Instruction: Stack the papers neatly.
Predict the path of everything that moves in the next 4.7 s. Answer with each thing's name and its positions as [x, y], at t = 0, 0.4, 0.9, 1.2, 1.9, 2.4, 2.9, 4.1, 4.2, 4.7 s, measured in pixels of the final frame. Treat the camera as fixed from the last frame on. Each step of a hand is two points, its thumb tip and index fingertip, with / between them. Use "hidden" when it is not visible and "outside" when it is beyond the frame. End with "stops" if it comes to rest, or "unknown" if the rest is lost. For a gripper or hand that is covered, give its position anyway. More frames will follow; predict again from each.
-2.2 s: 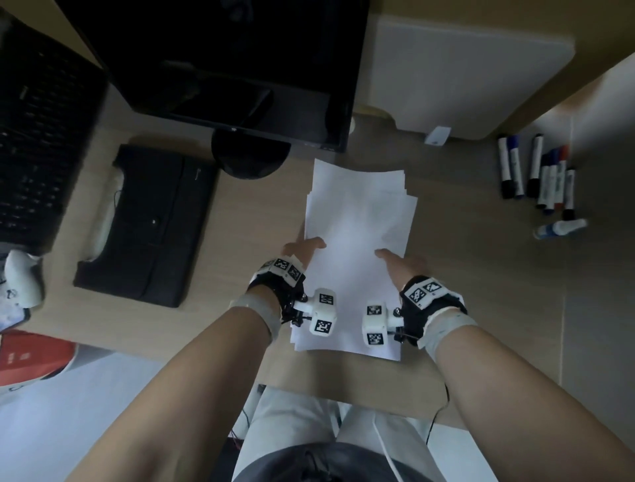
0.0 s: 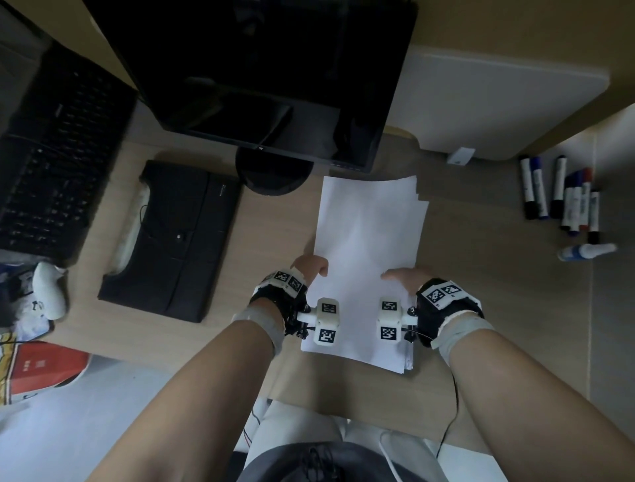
stack of white papers: [364, 270] [375, 270] [447, 245] [429, 224] [392, 231] [394, 244] [398, 244] [397, 255] [395, 253] [392, 244]
left hand: [326, 271]/[322, 269] [336, 280]/[329, 284] [393, 269]/[390, 263] [362, 246]/[361, 250] [337, 230]/[333, 225] [355, 192]/[310, 188] [364, 185]/[300, 195] [334, 250]/[329, 246] [337, 251]/[333, 248] [338, 239]/[332, 240]
right hand: [379, 276]/[398, 278] [390, 270]/[402, 266] [476, 288]/[487, 276] [459, 270]/[469, 253] [431, 245]/[455, 243] [422, 257]/[431, 236] [423, 252]/[440, 242] [471, 259]/[470, 251] [465, 260]/[466, 247] [446, 262]/[441, 254]

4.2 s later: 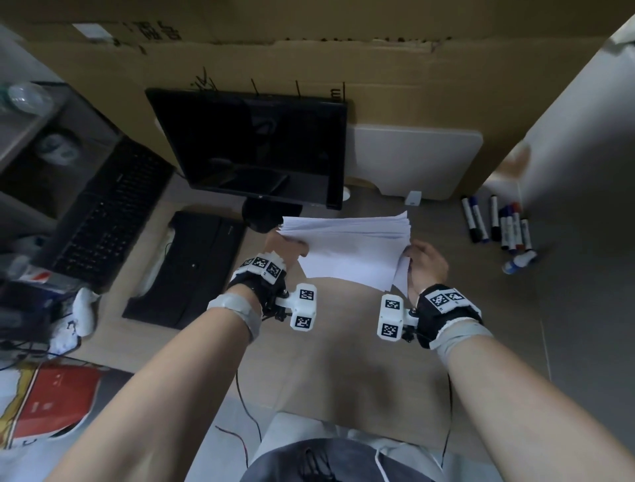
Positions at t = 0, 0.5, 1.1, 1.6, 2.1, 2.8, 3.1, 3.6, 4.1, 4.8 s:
stack of white papers: [348, 250] [347, 247] [341, 245] [353, 215] [352, 235] [352, 216] [350, 218] [345, 238] [346, 234] [348, 302]
left hand: [306, 250]/[301, 244] [307, 242]/[300, 238] [304, 236]/[304, 228] [325, 209]/[314, 204] [323, 241]/[313, 236] [328, 228]/[323, 220] [314, 230]/[311, 221] [302, 244]/[295, 234] [310, 241]/[304, 239] [324, 294]/[316, 293]
right hand: [403, 256]/[402, 246] [393, 262]/[388, 257] [371, 253]/[374, 243] [373, 226]/[376, 223] [372, 236]/[386, 229] [359, 228]/[368, 233] [369, 234]/[372, 227] [359, 248]/[365, 242] [353, 243]/[362, 244] [358, 296]/[365, 307]

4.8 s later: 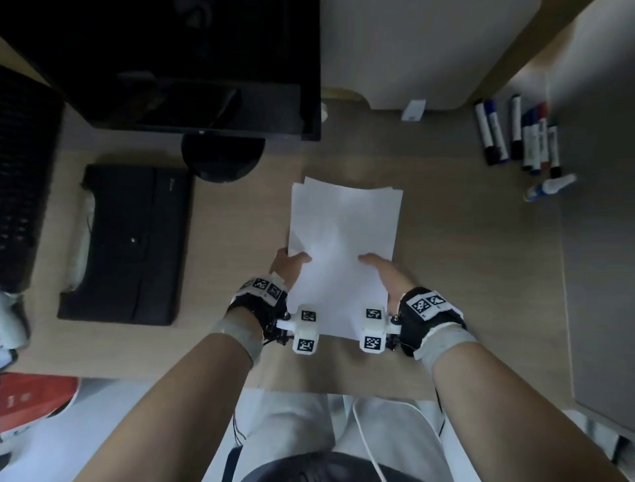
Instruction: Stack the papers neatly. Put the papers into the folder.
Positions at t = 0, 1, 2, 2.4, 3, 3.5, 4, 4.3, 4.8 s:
stack of white papers: [341, 258] [341, 263] [354, 260] [359, 259] stops
black document folder: [130, 244] [130, 244] [130, 244] [130, 244] [129, 239] [157, 242] [201, 248] stops
left hand: [312, 257]/[301, 255] [312, 248]/[301, 245] [283, 263]/[280, 262] [160, 268]/[154, 260] [111, 251]/[93, 239] [128, 247]/[114, 230] [182, 276]/[187, 247] [167, 284]/[182, 252] [217, 291]/[168, 239]
right hand: [356, 257]/[363, 265] [359, 245]/[388, 231] unknown

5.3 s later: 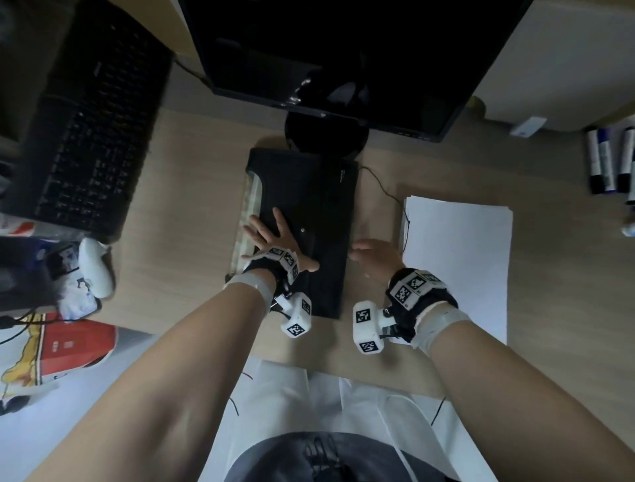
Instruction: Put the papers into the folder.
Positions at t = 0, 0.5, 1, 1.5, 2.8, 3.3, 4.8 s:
stack of white papers: [457, 268] [457, 268] [457, 268] [457, 268] [457, 268] [452, 276] [442, 268]
black document folder: [296, 232] [294, 235] [296, 234] [259, 223] [289, 243] [307, 242] [307, 242]
left hand: [317, 269]/[273, 212] [281, 238]/[267, 197] [253, 247]/[244, 243] [146, 182]/[145, 171] [275, 210]/[256, 189] [394, 251]/[374, 248] [416, 285]/[370, 274]
right hand: [352, 253]/[351, 248] [335, 251]/[350, 230] [291, 238]/[295, 244] [185, 198]/[194, 194] [332, 232]/[325, 220] [483, 272]/[501, 289] [473, 269]/[483, 278]

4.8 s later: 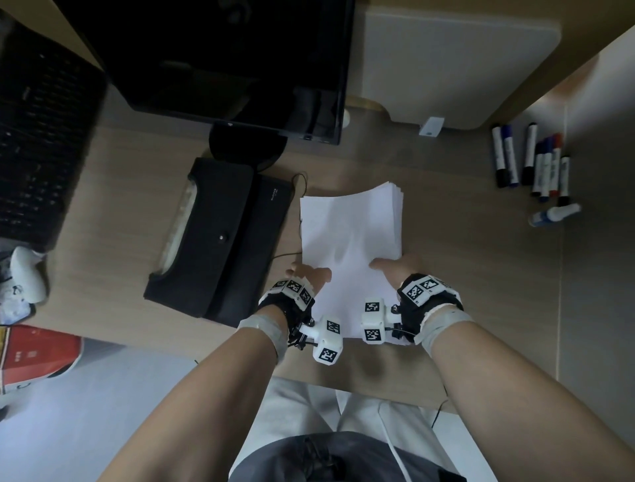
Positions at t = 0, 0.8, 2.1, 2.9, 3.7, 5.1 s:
stack of white papers: [352, 263] [454, 203] [308, 248] [189, 219] [142, 195] [127, 222]
black document folder: [222, 244] [222, 244] [215, 235] [144, 220] [153, 231] [211, 228]
left hand: [327, 280]/[291, 272] [379, 207]/[386, 205] [247, 253]/[246, 240] [126, 219]/[120, 203] [99, 213]/[117, 237] [124, 244]/[127, 241]
right hand: [368, 262]/[383, 270] [472, 230]/[485, 220] [330, 238]/[345, 247] [223, 205]/[239, 211] [166, 185]/[189, 180] [158, 214]/[168, 220]

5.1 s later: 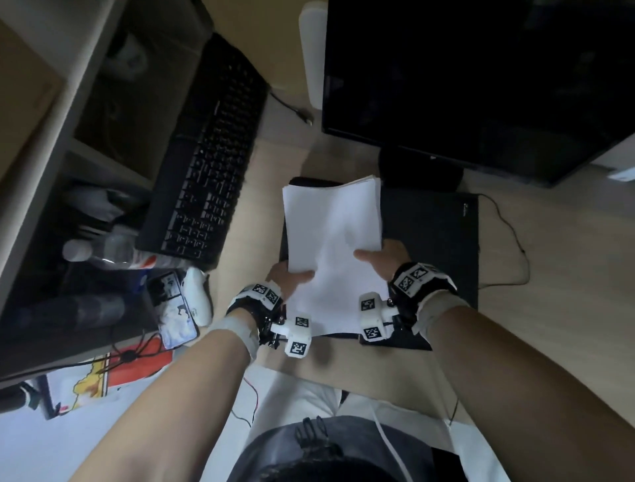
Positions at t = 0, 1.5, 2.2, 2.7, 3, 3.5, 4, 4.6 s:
stack of white papers: [334, 258] [324, 264] [323, 264] [311, 262] [312, 278] [336, 257] stops
left hand: [314, 276]/[301, 269] [302, 272]/[287, 261] [300, 277]/[292, 257] [287, 274]/[281, 260] [286, 280]/[287, 263] [311, 253]/[291, 241] [312, 251]/[294, 244] [317, 276]/[295, 283]
right hand: [356, 249]/[362, 255] [369, 259]/[430, 235] [401, 252]/[419, 231] [398, 253]/[416, 232] [400, 253]/[410, 235] [393, 254]/[408, 230] [384, 304]/[426, 255] [394, 302]/[423, 254]

